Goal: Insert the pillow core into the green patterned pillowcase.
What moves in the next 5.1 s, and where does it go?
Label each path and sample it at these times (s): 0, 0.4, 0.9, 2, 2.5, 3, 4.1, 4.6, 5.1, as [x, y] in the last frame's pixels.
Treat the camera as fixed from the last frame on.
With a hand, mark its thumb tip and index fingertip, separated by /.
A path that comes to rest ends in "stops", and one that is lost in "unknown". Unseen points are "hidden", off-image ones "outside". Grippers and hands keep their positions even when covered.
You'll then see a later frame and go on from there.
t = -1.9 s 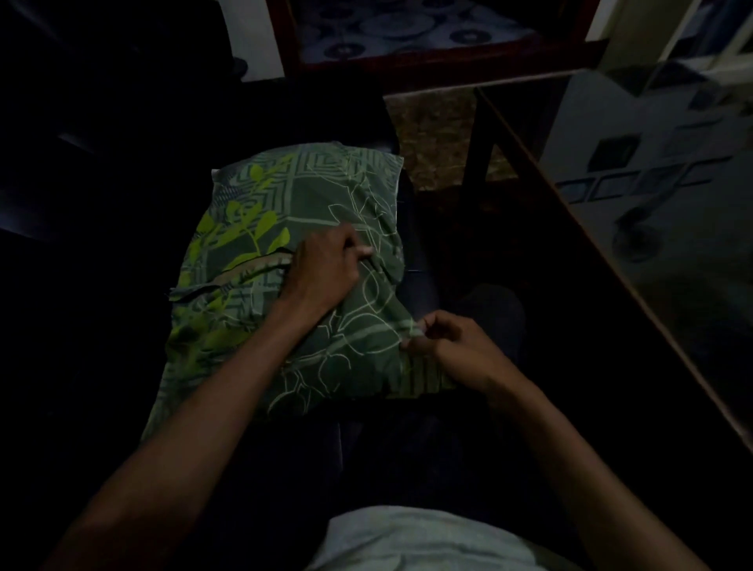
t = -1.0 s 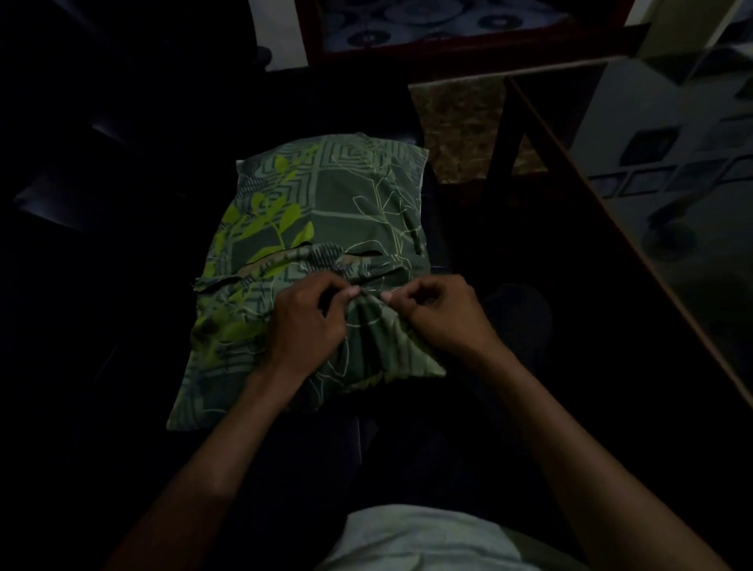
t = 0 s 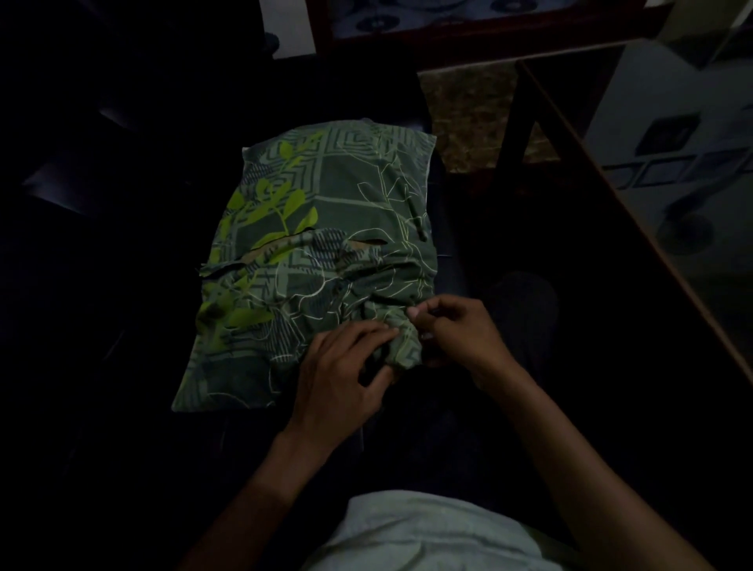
left hand: [388, 367]/[392, 331] [417, 356]/[391, 311] [394, 350]/[413, 330] [407, 325]/[403, 327] [392, 321]/[392, 326] [401, 309]/[401, 314] [402, 336]/[409, 330] [404, 333]/[410, 323] [426, 351]/[419, 341]
right hand: [407, 308]/[411, 317] [418, 291]/[420, 300] [443, 323]/[445, 335] [433, 331]/[439, 318] [427, 328]/[436, 326] [432, 323]/[429, 314] [437, 327]/[435, 320] [431, 330]/[436, 323] [444, 338]/[440, 343]

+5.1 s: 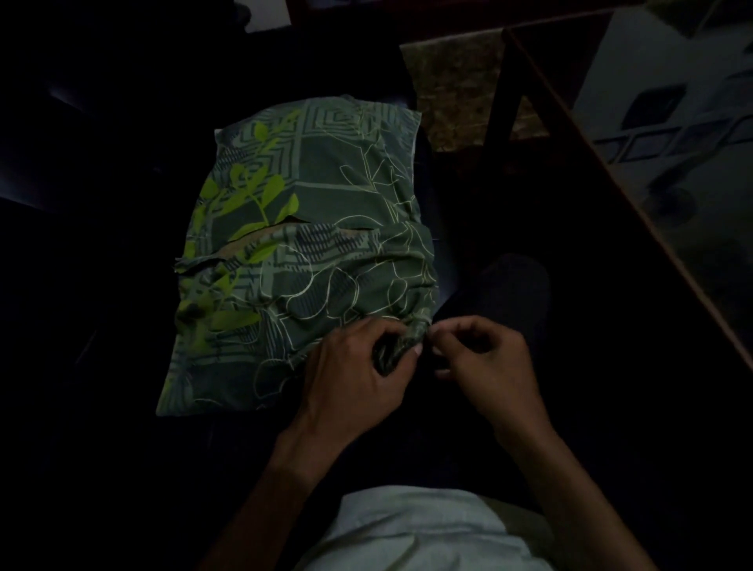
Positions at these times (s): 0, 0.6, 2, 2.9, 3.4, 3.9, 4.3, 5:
left hand: [416, 343]/[409, 333] [427, 363]/[421, 343] [386, 304]/[389, 285] [349, 171]/[322, 187] [428, 209]/[409, 198] [418, 189]/[365, 201] [320, 153]/[303, 172] [288, 173]/[255, 206]
right hand: [435, 327]/[431, 334] [416, 330]/[413, 357] [404, 329]/[418, 348] [400, 319]/[444, 338] [407, 333]/[412, 325] [445, 319]/[463, 322] [442, 314]/[462, 302] [420, 272]/[425, 266]

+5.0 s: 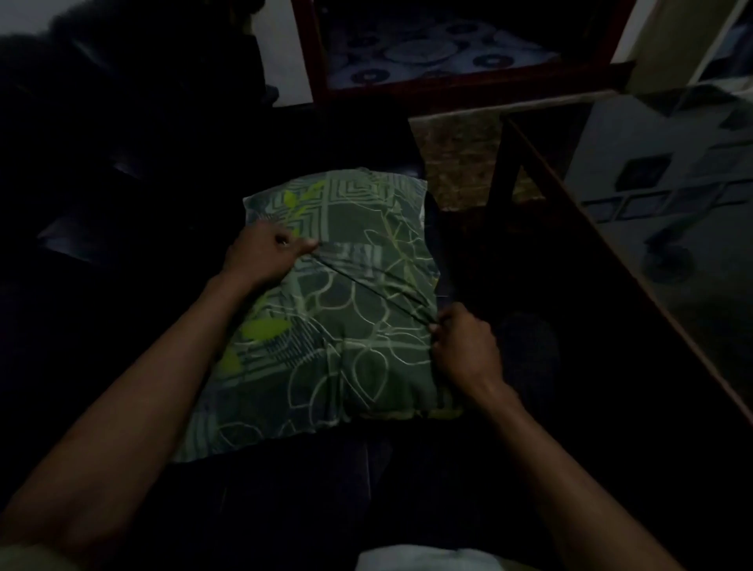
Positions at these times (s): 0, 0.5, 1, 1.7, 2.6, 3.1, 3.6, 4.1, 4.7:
pillow in green patterned pillowcase: [325, 306] [360, 304] [353, 304] [354, 302] [335, 309] [318, 315] stops
left hand: [317, 238]/[286, 265] [321, 262]/[315, 280] [285, 267]/[271, 290] [284, 414]/[265, 412] [297, 276]/[285, 255] [326, 334]/[297, 293] [332, 350]/[303, 307] [334, 357]/[305, 314] [349, 296]/[318, 266]
right hand: [434, 328]/[439, 323] [477, 274]/[486, 274] [447, 291]/[464, 284] [383, 322]/[392, 301] [396, 336]/[414, 312] [378, 323]/[387, 316] [385, 290]/[389, 291] [386, 266]/[391, 271] [414, 286]/[422, 276]

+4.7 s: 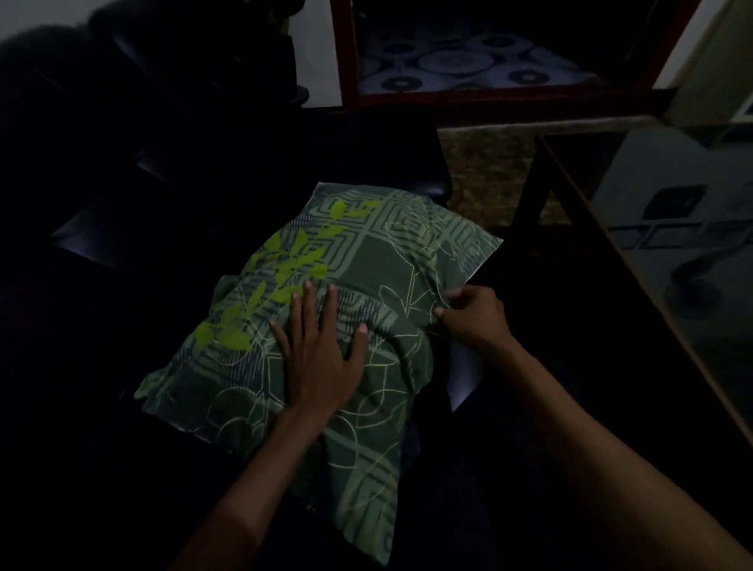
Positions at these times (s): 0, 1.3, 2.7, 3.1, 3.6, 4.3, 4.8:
pillow in green patterned pillowcase: [327, 339] [381, 308] [392, 304] [382, 314] [378, 309] [373, 305] [372, 306]
left hand: [362, 324]/[332, 287] [314, 437]/[281, 362] [239, 319]/[246, 302] [267, 439]/[254, 405] [307, 304]/[295, 293] [330, 296]/[325, 299] [314, 264]/[313, 279]
right hand: [431, 315]/[439, 305] [419, 345]/[427, 328] [359, 360]/[380, 360] [352, 386]/[385, 403] [407, 268]/[415, 285] [383, 278]/[392, 274] [327, 313]/[316, 311]

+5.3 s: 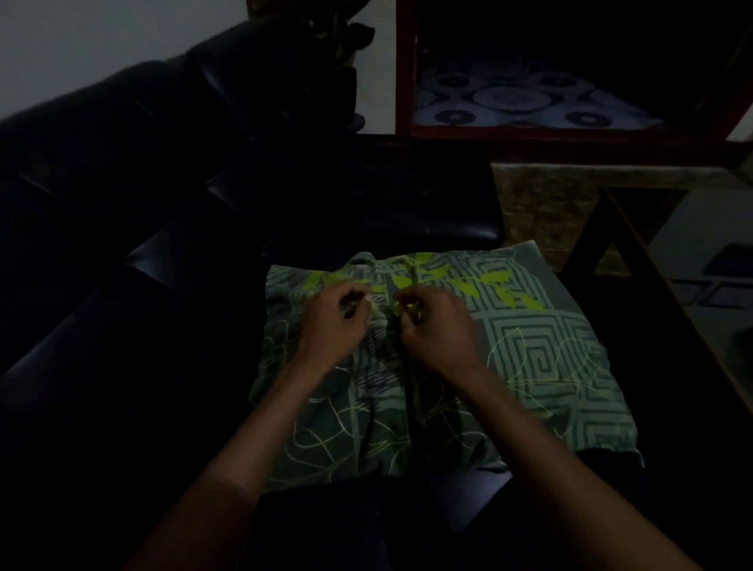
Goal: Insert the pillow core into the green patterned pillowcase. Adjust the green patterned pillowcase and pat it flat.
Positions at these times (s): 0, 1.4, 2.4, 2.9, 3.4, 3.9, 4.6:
pillow in green patterned pillowcase: [433, 365] [424, 361] [403, 354] [416, 361] [418, 329] [410, 333] [406, 339]
left hand: [370, 295]/[370, 294] [366, 254]/[365, 259] [431, 322]/[415, 287] [449, 422]/[425, 354] [342, 366]/[369, 309] [329, 364]/[349, 317] [395, 412]/[412, 368]
right hand: [405, 310]/[396, 297] [382, 269]/[388, 264] [555, 339]/[578, 325] [585, 341]/[589, 351] [577, 380]/[584, 368] [539, 485]/[563, 401] [553, 440]/[557, 408]

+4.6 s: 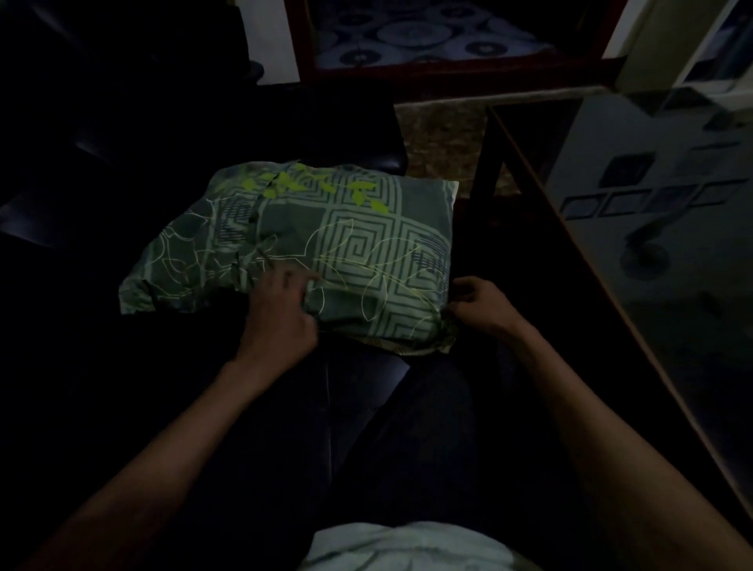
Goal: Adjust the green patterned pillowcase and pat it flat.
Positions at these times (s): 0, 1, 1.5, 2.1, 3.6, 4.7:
pillow in green patterned pillowcase: [304, 253] [300, 243] [294, 246] [296, 249] [361, 171] [324, 221]
left hand: [305, 318]/[314, 277] [412, 261]/[410, 260] [417, 251]/[402, 260] [418, 275]/[405, 271] outside [248, 16]/[253, 20]
right hand: [437, 311]/[446, 291] [441, 266]/[446, 263] [440, 280]/[446, 283] [435, 304]/[429, 308] outside [344, 35]/[339, 53]

